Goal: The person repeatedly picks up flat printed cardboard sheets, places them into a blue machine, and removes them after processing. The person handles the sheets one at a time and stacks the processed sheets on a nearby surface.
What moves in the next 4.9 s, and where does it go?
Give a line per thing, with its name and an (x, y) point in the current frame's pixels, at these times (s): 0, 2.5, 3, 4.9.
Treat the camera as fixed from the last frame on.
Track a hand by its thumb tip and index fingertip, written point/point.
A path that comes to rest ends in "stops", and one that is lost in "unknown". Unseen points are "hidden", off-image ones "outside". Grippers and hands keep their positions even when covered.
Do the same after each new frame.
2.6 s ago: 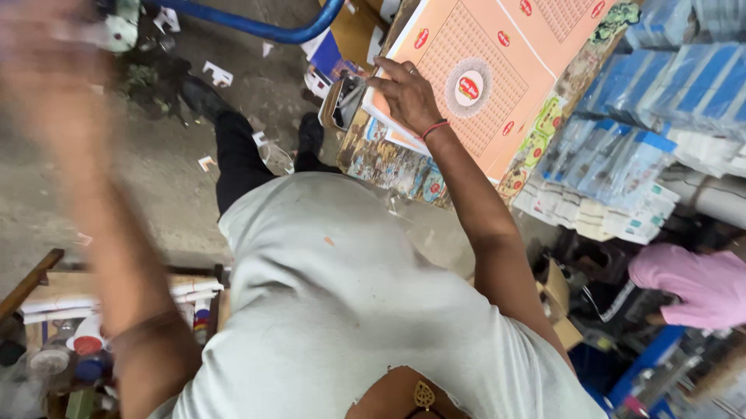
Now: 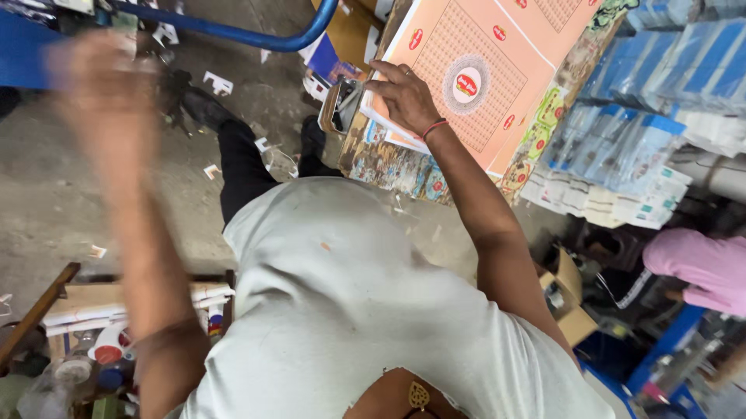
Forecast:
peach printed cardboard sheet: hidden (540, 47) (574, 33) hidden
left hand: (202, 82)/(196, 52) (187, 96)/(168, 61) (392, 98)/(396, 77) outside
right hand: (382, 94)/(366, 87) (399, 108)/(386, 100) (429, 105)/(427, 87) (384, 100)/(369, 91)

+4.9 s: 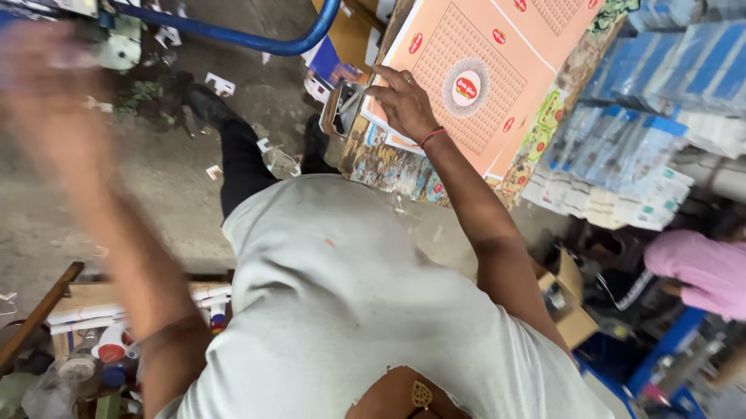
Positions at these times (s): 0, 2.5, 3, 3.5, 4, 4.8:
left hand: (98, 60)/(71, 15) outside (295, 88)/(294, 67) (305, 150)/(309, 138) (300, 150)/(302, 133) (367, 100)/(364, 78)
right hand: (379, 99)/(366, 92) (373, 61)/(357, 54) (441, 117)/(448, 124) (364, 52)/(360, 39) (377, 44)/(361, 37) (406, 21)/(408, 16)

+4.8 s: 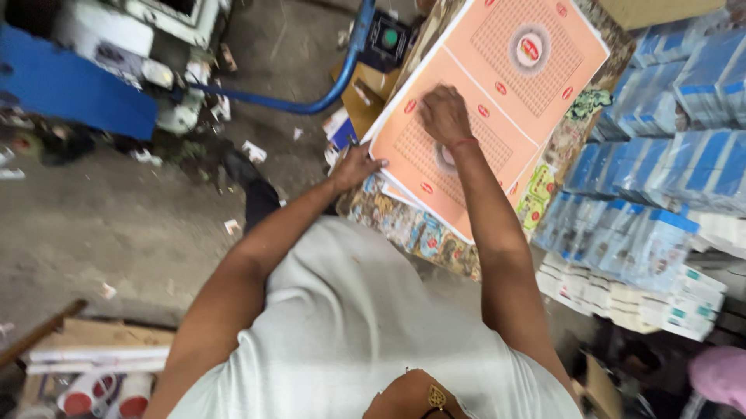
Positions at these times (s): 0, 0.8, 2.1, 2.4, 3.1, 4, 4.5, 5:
peach printed cardboard sheet: (490, 102) (538, 36) hidden hidden hidden hidden hidden hidden
peach printed cardboard sheet: hidden hidden (509, 89) (509, 89) (527, 60) outside hidden hidden
left hand: (386, 161)/(387, 146) (488, 16)/(518, 12) unknown
right hand: (423, 110)/(426, 108) (518, 119)/(530, 101) (399, 101)/(391, 77) (375, 102)/(357, 90) (432, 119)/(434, 98) outside (422, 62)/(431, 52) (391, 85)/(376, 77)

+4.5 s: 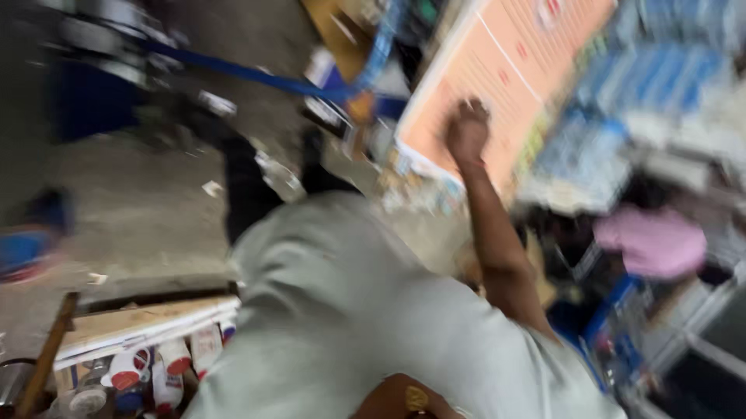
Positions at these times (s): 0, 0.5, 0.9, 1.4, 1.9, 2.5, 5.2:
peach printed cardboard sheet: (511, 61) (511, 61) (511, 61) (511, 61) (503, 70) (494, 62) hidden
right hand: (449, 115)/(455, 105) (429, 143)/(418, 139) (430, 145)/(424, 137) (450, 169)/(452, 171) (426, 138)/(414, 134) stops

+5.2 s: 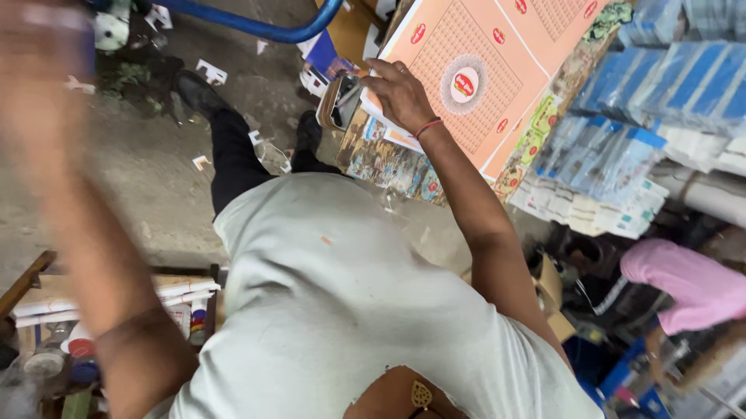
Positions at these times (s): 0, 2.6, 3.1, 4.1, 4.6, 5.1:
peach printed cardboard sheet: hidden (516, 29) (585, 9) outside hidden hidden
right hand: (376, 88)/(363, 81) (381, 88)/(360, 77) (426, 93)/(420, 76) outside (426, 27)/(431, 11) (394, 56)/(375, 45)

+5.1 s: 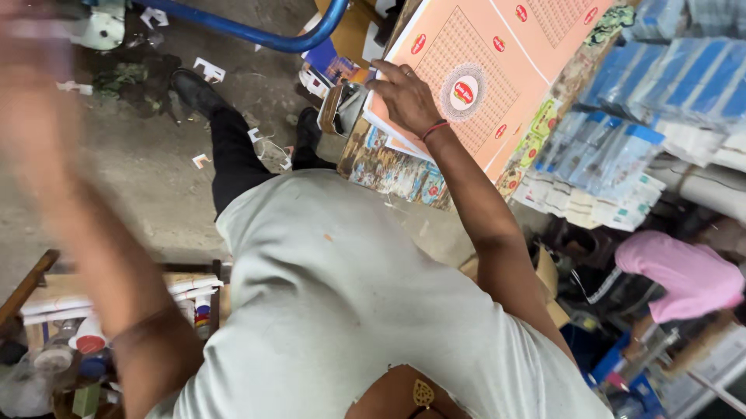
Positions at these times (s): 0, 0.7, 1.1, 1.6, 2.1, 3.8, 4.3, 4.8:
peach printed cardboard sheet: (508, 41) (508, 41) (508, 41) (481, 48) (488, 50) outside hidden hidden
right hand: (386, 95)/(370, 87) (437, 143)/(444, 149) (357, 89)/(336, 79) (371, 85)/(358, 82) (367, 81)/(349, 71) outside (386, 62)/(389, 40) (359, 59)/(341, 47)

